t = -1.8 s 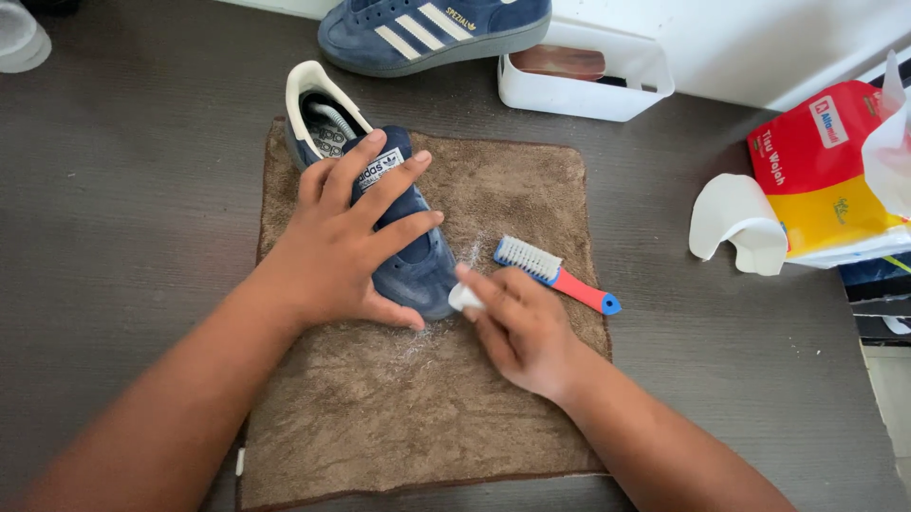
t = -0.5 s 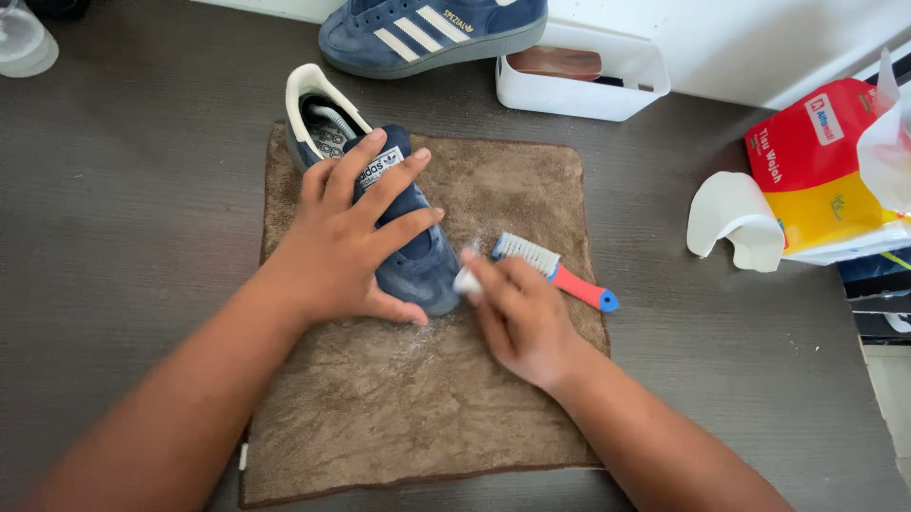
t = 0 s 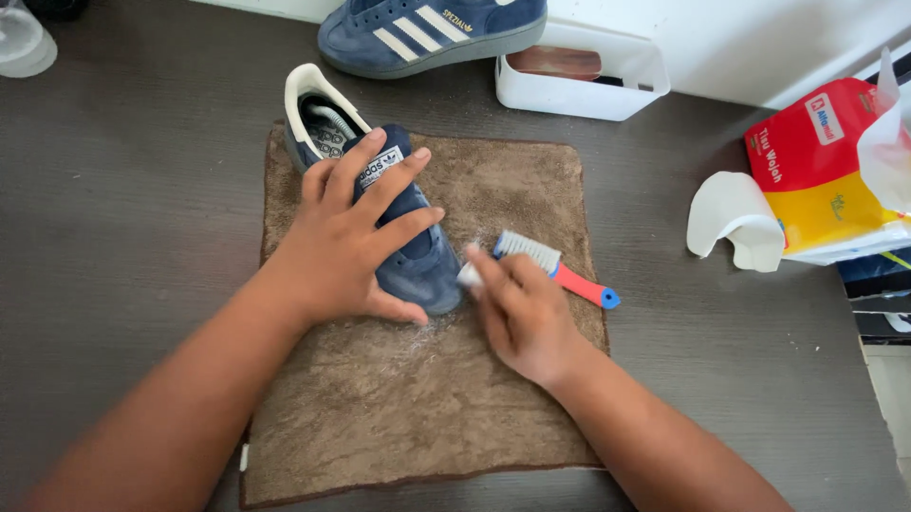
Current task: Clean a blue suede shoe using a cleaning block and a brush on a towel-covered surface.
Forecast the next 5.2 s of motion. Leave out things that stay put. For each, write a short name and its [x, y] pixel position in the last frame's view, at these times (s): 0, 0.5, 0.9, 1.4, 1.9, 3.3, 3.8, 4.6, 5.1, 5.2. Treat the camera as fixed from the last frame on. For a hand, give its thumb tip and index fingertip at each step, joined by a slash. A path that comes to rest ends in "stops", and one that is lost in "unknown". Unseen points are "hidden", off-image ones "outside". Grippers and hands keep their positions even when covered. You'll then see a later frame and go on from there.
white cleaning block: [470, 276] [471, 285] [469, 302] [469, 306] [468, 309] [475, 282] [466, 286] [464, 293] [477, 275] [478, 274]
right hand: [483, 290]/[474, 251] [476, 295]/[467, 261] [465, 314]/[461, 282] [464, 318]/[461, 291] [464, 322]/[458, 294] [480, 292]/[469, 256] [477, 296]/[464, 259] [470, 302]/[459, 264] [483, 280]/[479, 250] [471, 295]/[477, 241]

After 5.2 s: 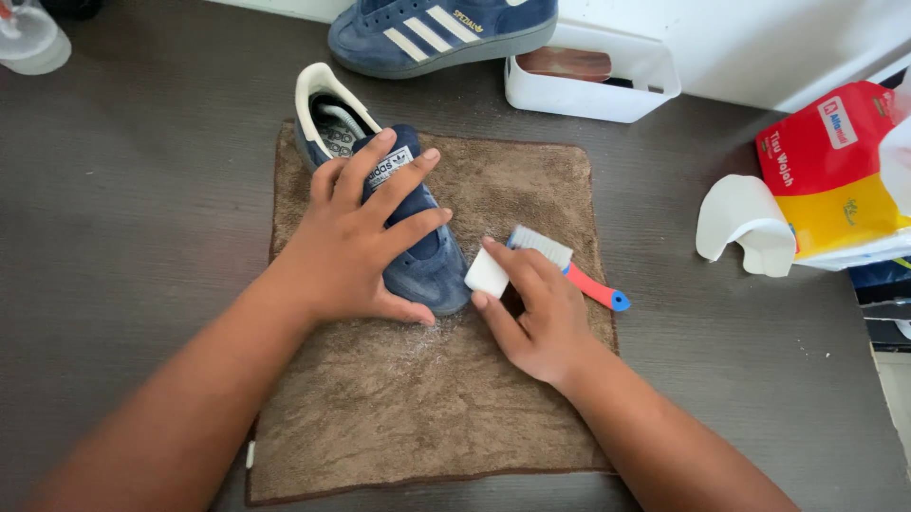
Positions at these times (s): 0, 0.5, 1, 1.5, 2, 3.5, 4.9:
white cleaning block: [487, 274] [488, 277] [484, 286] [481, 291] [481, 292] [480, 298] [486, 281]
right hand: [480, 295]/[487, 241] [483, 299]/[494, 246] [477, 310]/[487, 255] [477, 313]/[480, 263] [476, 313]/[480, 263] [475, 321]/[477, 268] [479, 301]/[487, 251]

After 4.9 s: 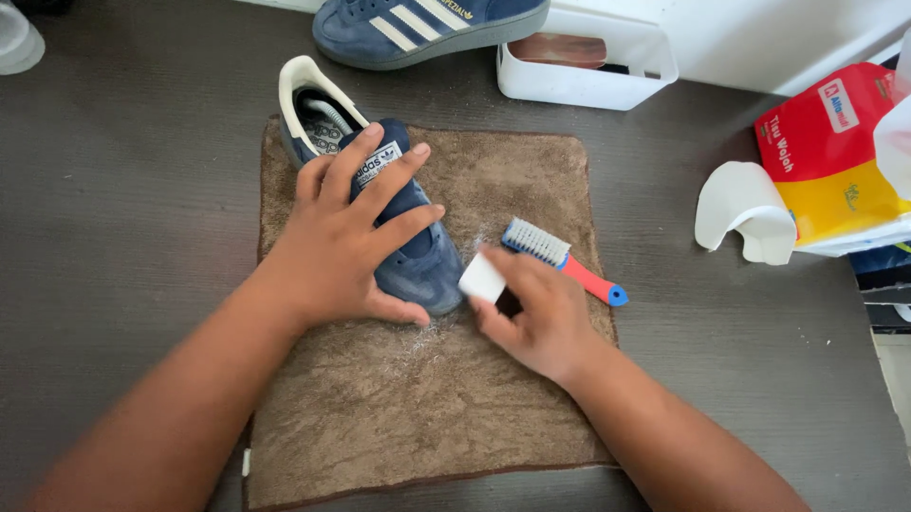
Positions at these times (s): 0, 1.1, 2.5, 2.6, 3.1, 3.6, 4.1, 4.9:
white cleaning block: [483, 279] [483, 271] [475, 288] [474, 291] [471, 301] [473, 300] [495, 270] [483, 272]
right hand: [476, 299]/[482, 248] [479, 293]/[487, 243] [468, 313]/[473, 256] [467, 316]/[472, 261] [463, 325]/[464, 273] [464, 324]/[467, 273] [488, 289]/[499, 244] [478, 295]/[484, 245]

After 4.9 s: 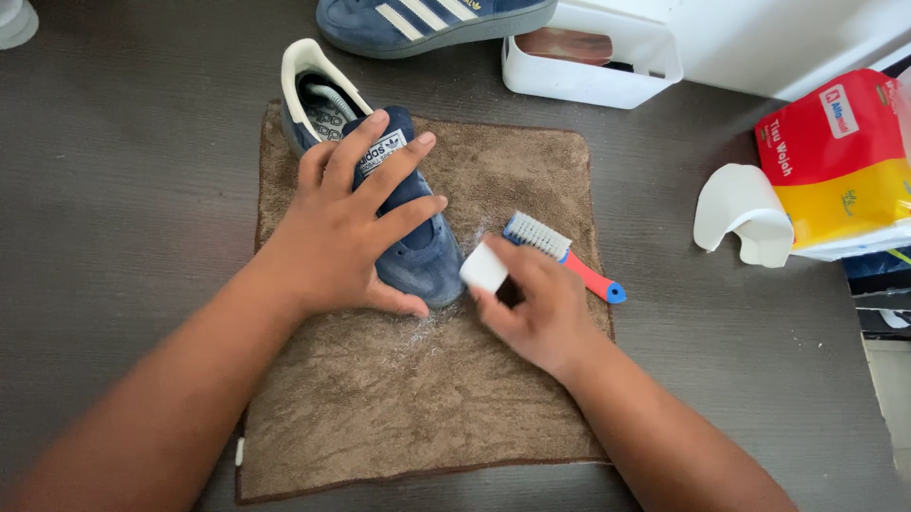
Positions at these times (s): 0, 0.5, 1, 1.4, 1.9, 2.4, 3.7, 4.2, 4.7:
white cleaning block: [484, 267] [485, 265] [485, 266] [473, 289] [474, 285] [478, 285] [478, 275] [478, 273] [482, 267]
right hand: [477, 290]/[485, 240] [477, 284]/[488, 237] [479, 287]/[487, 240] [466, 311]/[472, 261] [468, 309]/[472, 255] [471, 309]/[476, 258] [470, 298]/[479, 246] [470, 291]/[483, 241] [472, 287]/[484, 237]

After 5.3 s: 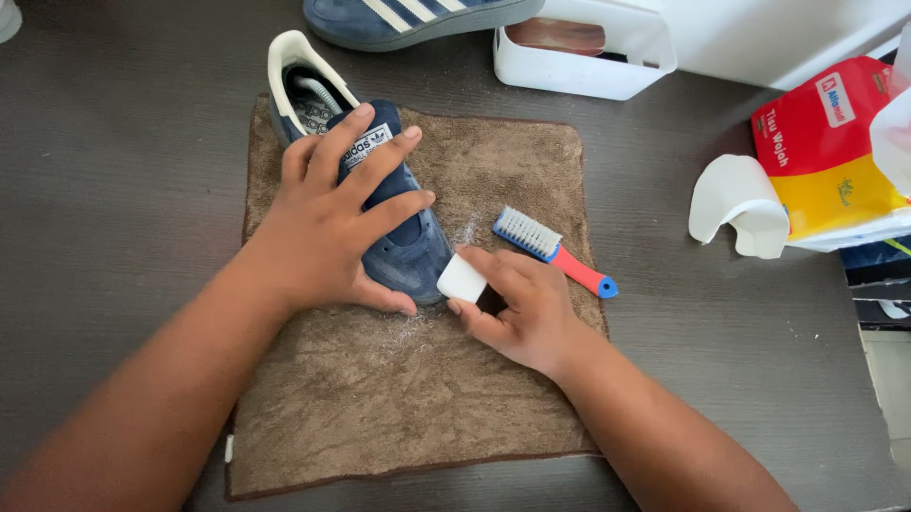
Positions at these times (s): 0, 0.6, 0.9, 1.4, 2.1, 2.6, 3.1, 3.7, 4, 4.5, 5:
white cleaning block: [463, 280] [477, 262] [472, 270] [468, 278] [468, 285] [474, 267] [474, 265] [469, 285] stops
right hand: [456, 299]/[464, 246] [465, 287]/[475, 237] [465, 291]/[476, 236] [460, 298]/[468, 248] [460, 306]/[469, 255] [467, 287]/[478, 238] [467, 284]/[477, 238] [462, 299]/[469, 255] [461, 301]/[467, 254] [456, 306]/[462, 252] [459, 300]/[468, 249]

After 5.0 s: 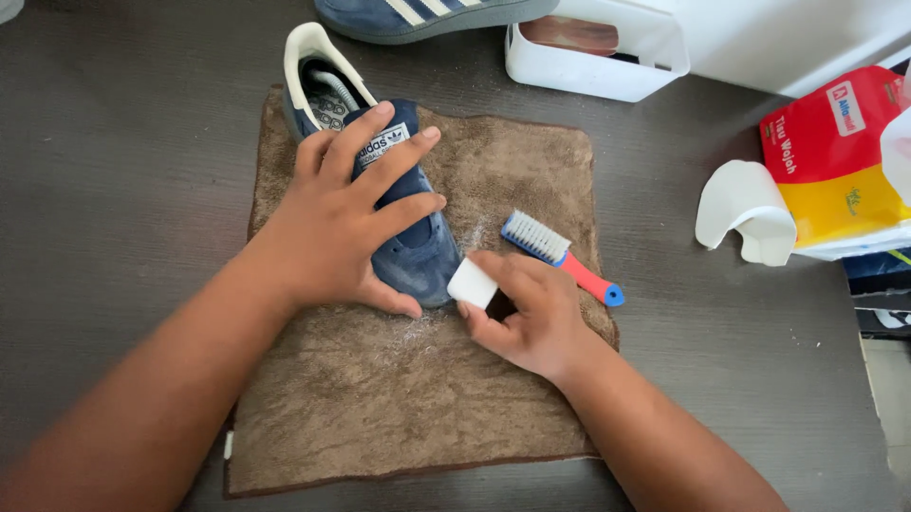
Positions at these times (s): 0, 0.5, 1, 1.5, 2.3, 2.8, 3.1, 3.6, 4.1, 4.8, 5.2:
white cleaning block: [473, 284] [475, 273] [483, 264] [493, 261] [486, 257] [488, 257] [482, 265] [484, 261] [481, 262] [471, 284] [480, 269]
right hand: [467, 299]/[477, 248] [466, 293]/[482, 242] [474, 283]/[487, 235] [487, 278]/[498, 236] [479, 279]/[491, 240] [480, 276]/[491, 239] [475, 290]/[489, 242] [477, 282]/[488, 242] [475, 285]/[489, 242] [462, 311]/[471, 261] [473, 294]/[488, 245]

